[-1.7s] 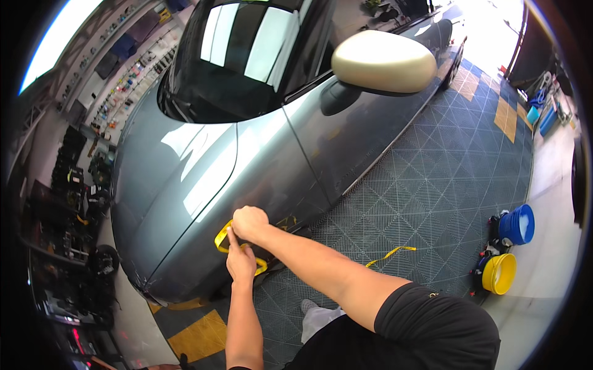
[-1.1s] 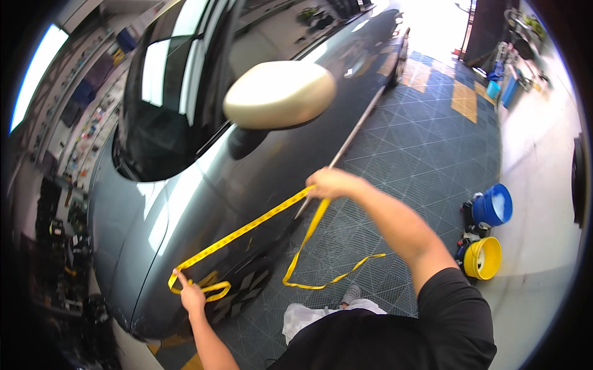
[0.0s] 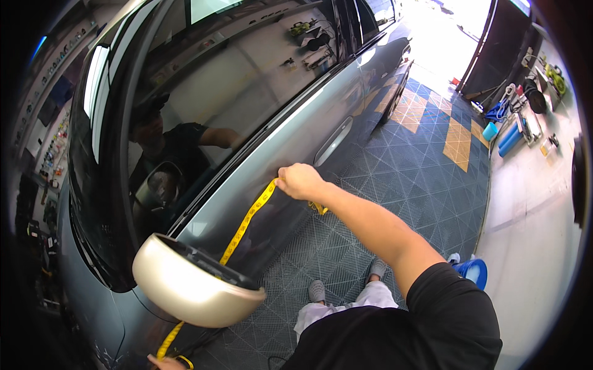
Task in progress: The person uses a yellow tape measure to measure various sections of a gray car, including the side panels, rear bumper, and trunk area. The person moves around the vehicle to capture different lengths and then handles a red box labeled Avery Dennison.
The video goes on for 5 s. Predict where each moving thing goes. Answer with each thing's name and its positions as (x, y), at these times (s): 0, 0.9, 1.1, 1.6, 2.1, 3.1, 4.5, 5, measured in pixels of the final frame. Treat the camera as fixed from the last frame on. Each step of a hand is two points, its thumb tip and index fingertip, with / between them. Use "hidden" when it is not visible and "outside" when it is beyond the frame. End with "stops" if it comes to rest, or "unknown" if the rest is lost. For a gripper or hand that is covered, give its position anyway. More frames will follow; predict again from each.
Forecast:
yellow tape measure: (248, 217) (316, 167) (354, 143) (355, 101) (372, 84) (395, 64) (409, 50) (413, 54)
left hand: (163, 356)/(149, 356) (274, 213)/(248, 201) (264, 224)/(238, 213) (244, 237)/(217, 238) (268, 201)/(254, 212) (382, 80)/(374, 65) (419, 54)/(414, 56) (424, 54)/(417, 58)
right hand: (279, 183)/(287, 182) (354, 153)/(352, 151) (397, 119)/(395, 118) (399, 64)/(399, 65) (390, 59)/(393, 61) (410, 60)/(407, 62) (398, 43)/(399, 46) (398, 41)/(399, 44)

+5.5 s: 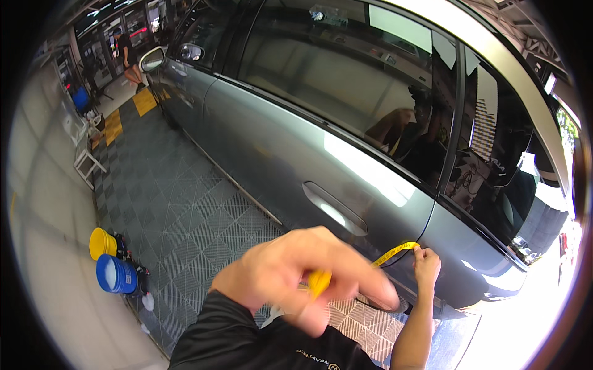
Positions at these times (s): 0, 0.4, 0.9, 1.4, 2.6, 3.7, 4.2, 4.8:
yellow tape measure: (394, 252) (378, 263) (370, 292) (361, 303) (358, 295) (336, 290) (334, 287) (323, 293)
left hand: (327, 329)/(376, 290) outside (260, 334)/(258, 326) (212, 337)/(210, 328) (240, 327)/(242, 315) (235, 335)/(235, 326) (238, 334)/(238, 327) (232, 336)/(230, 330)
right hand: (418, 247)/(417, 260) (414, 242)/(413, 255) (401, 244)/(397, 245) (416, 238)/(414, 242) (413, 239)/(410, 242) (425, 235)/(420, 244) (424, 235)/(419, 243) (431, 229)/(427, 237)

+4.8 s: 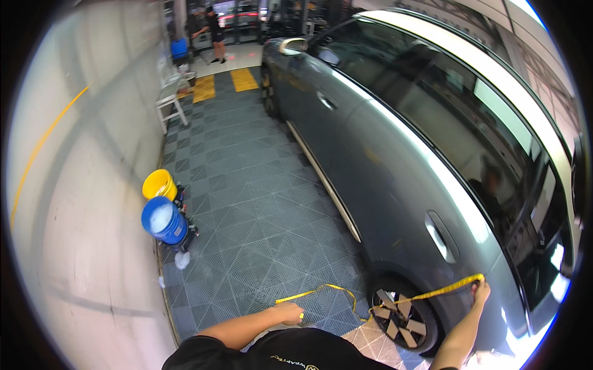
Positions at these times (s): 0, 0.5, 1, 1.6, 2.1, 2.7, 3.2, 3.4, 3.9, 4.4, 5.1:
yellow tape measure: (400, 302) (406, 301) (430, 300) (423, 308) (441, 297) (419, 312) (420, 310) (421, 310) (434, 302) (439, 297) (424, 310)
left hand: (300, 321)/(298, 315) (318, 315)/(316, 309) (295, 316)/(293, 314) (291, 300)/(291, 296) (292, 307)/(291, 303) (288, 313)/(287, 310) (287, 312)/(286, 310) (285, 311)/(285, 308) (290, 309)/(289, 305) (291, 308)/(290, 304) (291, 313)/(290, 310)
right hand: (482, 277)/(477, 283) (483, 278)/(478, 284) (475, 289)/(479, 290) (475, 275)/(471, 278) stops

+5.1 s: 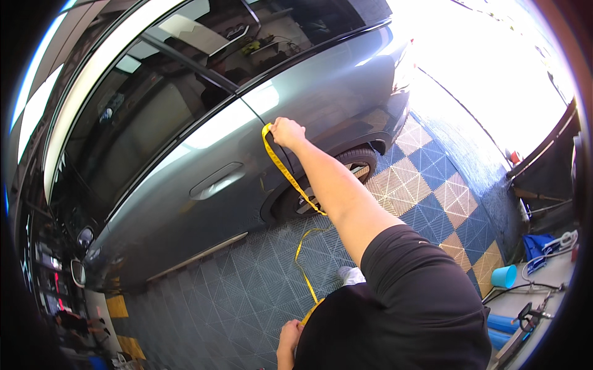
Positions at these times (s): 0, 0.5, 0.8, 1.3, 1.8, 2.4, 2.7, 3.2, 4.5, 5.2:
yellow tape measure: (304, 194) (299, 204) (302, 202) (301, 187) (294, 209) (288, 211) (266, 277) (202, 353) (103, 287) (93, 270)
left hand: (302, 325)/(300, 324) (309, 328)/(307, 327) (311, 329)/(309, 330) (304, 329)/(302, 328) (313, 320)/(312, 319) (307, 317)/(307, 315) (269, 308)/(271, 307) (195, 359)/(197, 357) (94, 294)/(95, 294) (91, 272)/(91, 272)
right hand: (272, 127)/(277, 128) (272, 125)/(278, 128) (271, 126)/(276, 127) (272, 126)/(278, 128) (282, 118)/(287, 123) (280, 131)/(286, 136) (266, 292)/(271, 294) (201, 352)/(206, 349) (107, 285)/(109, 284) (101, 267)/(104, 265)

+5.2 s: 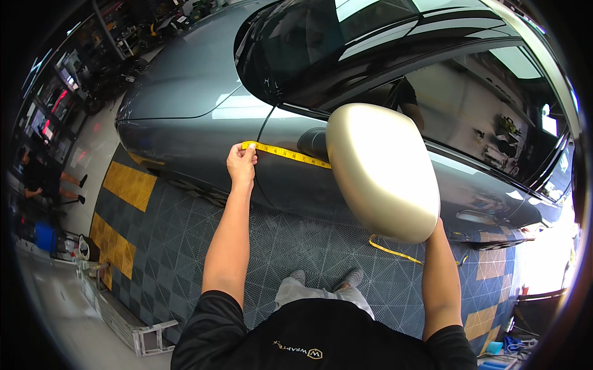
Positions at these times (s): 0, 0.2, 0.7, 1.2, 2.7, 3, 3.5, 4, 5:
yellow tape measure: (301, 157) (301, 157) (362, 175) (368, 170) (368, 172) (346, 211) (373, 296) (407, 303) (423, 308)
left hand: (253, 145)/(250, 146) (251, 145)/(249, 145) (237, 139)/(236, 141) (242, 139)/(241, 145) (241, 139)/(240, 143) (243, 136)/(243, 142) (317, 260)/(319, 256) (329, 263)/(329, 262) (396, 315)/(395, 312)
right hand: (407, 193)/(408, 192) (406, 193)/(407, 193) (389, 189)/(392, 190) (390, 185)/(390, 185) (389, 188)/(391, 188) (362, 226)/(367, 226) (362, 325)/(361, 328) (391, 323)/(388, 324) (406, 336)/(404, 336)

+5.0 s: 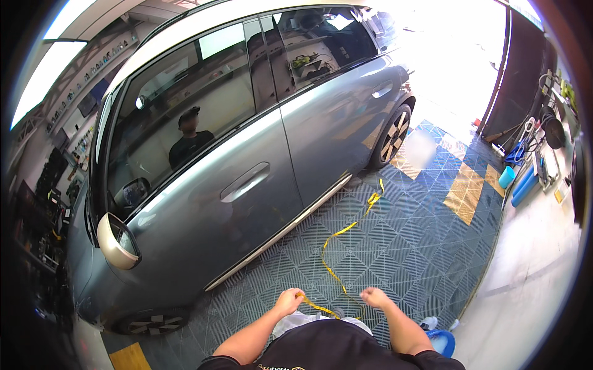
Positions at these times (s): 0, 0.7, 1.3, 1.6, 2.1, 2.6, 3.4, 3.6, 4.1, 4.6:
yellow tape measure: (329, 269) (331, 257) (336, 268) (337, 270) (338, 275) (338, 262) (293, 289) (299, 288) (299, 282) (303, 275)
left hand: (303, 297)/(304, 295) (287, 287)/(287, 285) (286, 257)/(286, 257) (262, 250)/(265, 252) (253, 268)/(253, 271) (275, 245)/(282, 253) (258, 252)/(265, 263) (251, 245)/(258, 257) stops
right hand: (361, 296)/(364, 297) (320, 296)/(316, 295) (331, 302)/(331, 297) (356, 313)/(359, 312) (367, 312)/(371, 312) (319, 289)/(320, 271) (306, 290)/(306, 259) (314, 287)/(312, 255) stops

